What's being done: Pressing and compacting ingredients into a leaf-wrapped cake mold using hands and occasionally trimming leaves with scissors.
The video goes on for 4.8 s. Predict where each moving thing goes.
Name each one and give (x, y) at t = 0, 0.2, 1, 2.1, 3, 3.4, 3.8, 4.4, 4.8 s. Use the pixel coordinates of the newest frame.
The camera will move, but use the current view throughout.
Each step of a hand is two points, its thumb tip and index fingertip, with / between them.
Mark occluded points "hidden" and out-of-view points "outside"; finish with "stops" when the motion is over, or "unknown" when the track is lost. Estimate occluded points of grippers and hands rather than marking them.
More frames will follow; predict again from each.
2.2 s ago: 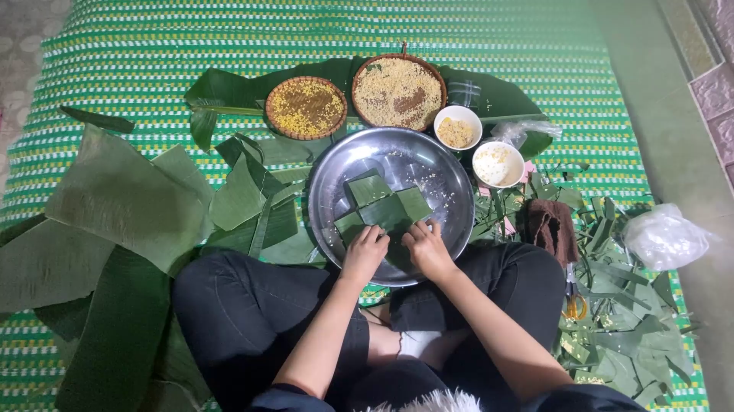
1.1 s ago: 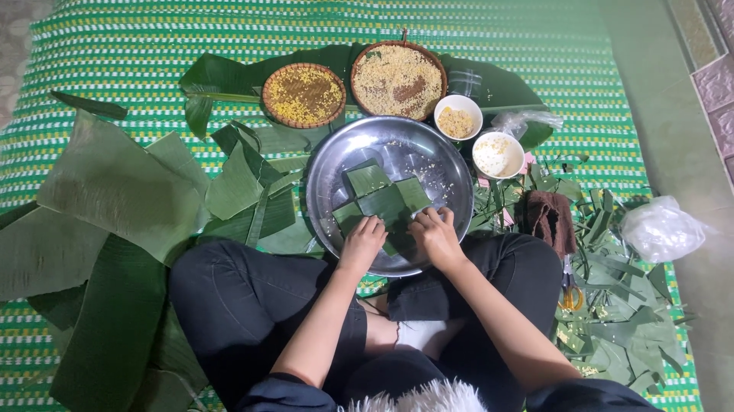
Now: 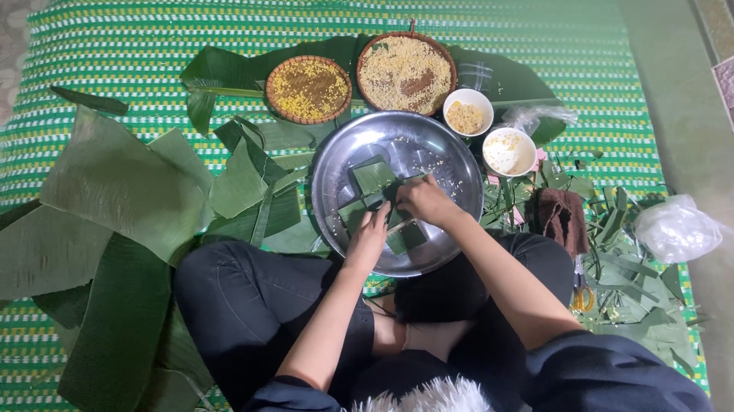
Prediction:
left hand: (383, 228)/(387, 205) (382, 228)/(387, 207) (379, 237)/(393, 205) (398, 220)/(405, 197) (402, 222)/(414, 204) stops
right hand: (400, 210)/(402, 200) (400, 209)/(400, 194) (400, 208)/(405, 185) (419, 208)/(420, 191) (424, 227)/(432, 214) (418, 267)/(407, 229) (416, 230)/(421, 233) (423, 227)/(429, 234) (399, 233)/(401, 241)

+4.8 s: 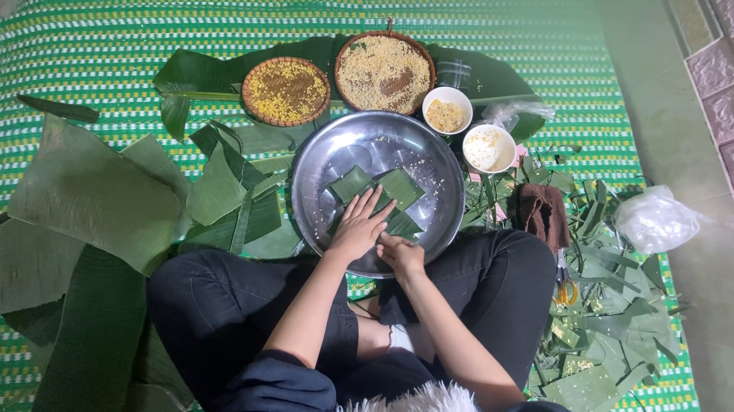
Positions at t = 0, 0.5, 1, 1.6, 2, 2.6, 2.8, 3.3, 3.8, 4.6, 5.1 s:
orange-handled scissors: (564, 279) (564, 279) (564, 279) (564, 279) (564, 279) (564, 279) (564, 279) (564, 279) (562, 286) (546, 299) (406, 251)
left hand: (384, 223)/(396, 202) (386, 225)/(396, 203) (387, 224)/(396, 202) (387, 224)/(396, 202) (384, 222)/(395, 202) (384, 221)/(389, 195) (384, 215)/(380, 188) (382, 205)/(362, 185) stops
right hand: (382, 233)/(385, 241) (385, 230)/(388, 239) (398, 227)/(398, 239) (413, 221)/(404, 236) (426, 223)/(415, 235) (415, 211)/(404, 221) (390, 218)/(395, 217) (425, 210)/(433, 196) (560, 299)/(566, 298) (561, 292)/(519, 302) (407, 224)/(391, 267)

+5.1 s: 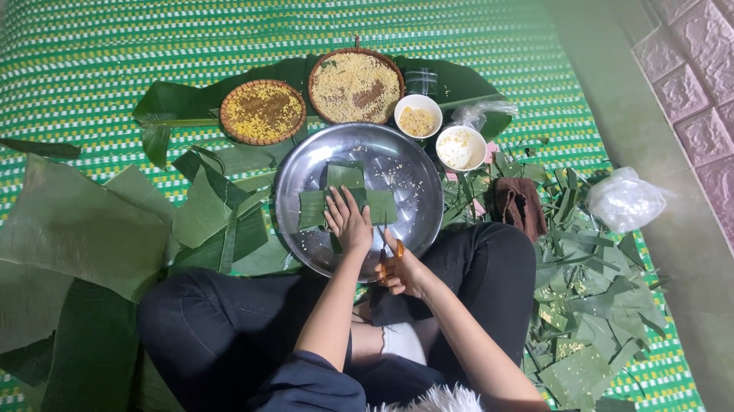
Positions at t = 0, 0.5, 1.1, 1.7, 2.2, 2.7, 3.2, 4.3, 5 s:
orange-handled scissors: (388, 252) (400, 238) (401, 237) (401, 239) (397, 231) (398, 230) (403, 225) (552, 263) (552, 263)
left hand: (366, 208)/(344, 188) (366, 207)/(343, 189) (366, 207)/(343, 189) (366, 207)/(343, 189) (366, 208)/(342, 189) (366, 207)/(342, 189) (365, 206)/(342, 188) (357, 207)/(341, 187) (357, 226)/(361, 201)
right hand: (386, 225)/(375, 269) (386, 230)/(396, 259) (391, 237)/(401, 261) (390, 240)/(401, 262) (388, 229)/(398, 252) (389, 229)/(399, 250) (396, 222)/(401, 240) (387, 196)/(377, 186) (392, 239)/(382, 223)

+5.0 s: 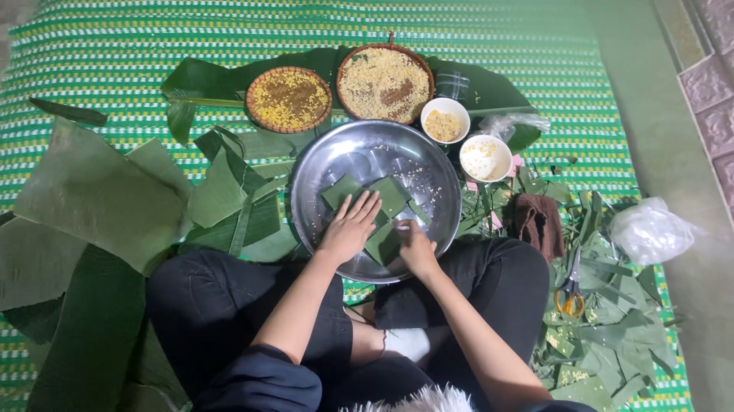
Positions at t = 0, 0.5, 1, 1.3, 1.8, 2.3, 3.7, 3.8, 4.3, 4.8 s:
left hand: (374, 226)/(381, 202) (372, 227)/(370, 225) (365, 237)/(367, 227) (379, 248)/(373, 227) (370, 235)/(371, 233) (378, 240)/(370, 229) (376, 239)/(374, 229) (374, 238)/(374, 229) (364, 245)/(360, 228) (360, 238)/(357, 215)
right hand: (406, 242)/(399, 226) (394, 257)/(388, 244) (393, 231)/(398, 236) (392, 233)/(399, 235) (387, 246)/(387, 214) (385, 228)/(391, 227) (375, 223)/(366, 196) (376, 224)/(366, 197) (368, 229)/(388, 212) (365, 227)/(368, 202)

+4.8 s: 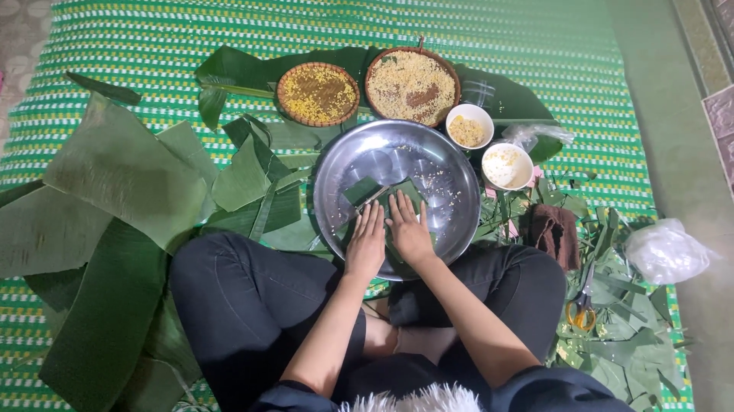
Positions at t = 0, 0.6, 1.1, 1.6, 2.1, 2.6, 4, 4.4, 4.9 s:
left hand: (382, 231)/(381, 208) (385, 231)/(383, 206) (386, 231)/(384, 206) (394, 227)/(392, 204) (395, 227)/(399, 206) (399, 228)/(401, 217) (397, 236)/(406, 219) stops
right hand: (387, 221)/(392, 196) (387, 221)/(384, 194) (433, 202)/(420, 190) (380, 280)/(382, 284) (430, 260)/(430, 221) (427, 249)/(427, 243) (415, 224)/(429, 222) (410, 233)/(412, 227) (408, 233)/(410, 236)

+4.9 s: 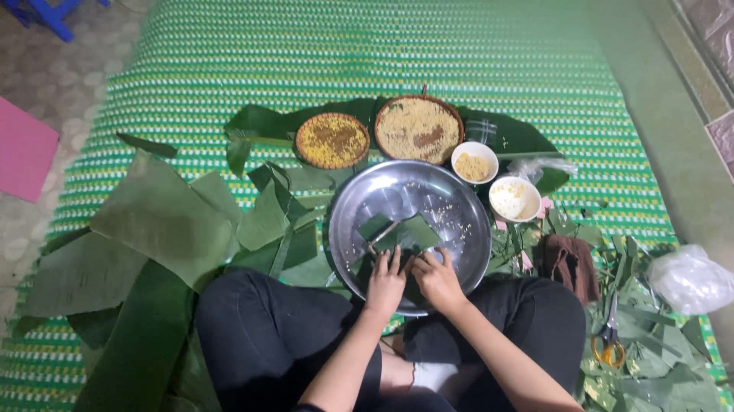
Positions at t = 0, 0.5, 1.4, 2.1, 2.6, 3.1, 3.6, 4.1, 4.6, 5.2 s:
left hand: (402, 271)/(414, 258) (398, 273)/(406, 256) (402, 276)/(404, 256) (403, 276)/(404, 256) (403, 276)/(404, 255) (410, 273)/(395, 245) (408, 272)/(395, 247) (409, 275)/(386, 243) (408, 277)/(408, 256) (404, 265)/(401, 254)
right hand: (415, 269)/(417, 273) (416, 268)/(420, 274) (423, 269)/(428, 270) (434, 269)/(436, 264) (432, 267)/(438, 269) (423, 258)/(433, 260) (407, 243)/(413, 237) (407, 247)/(409, 239) (405, 243)/(400, 231) (417, 256)/(414, 240)

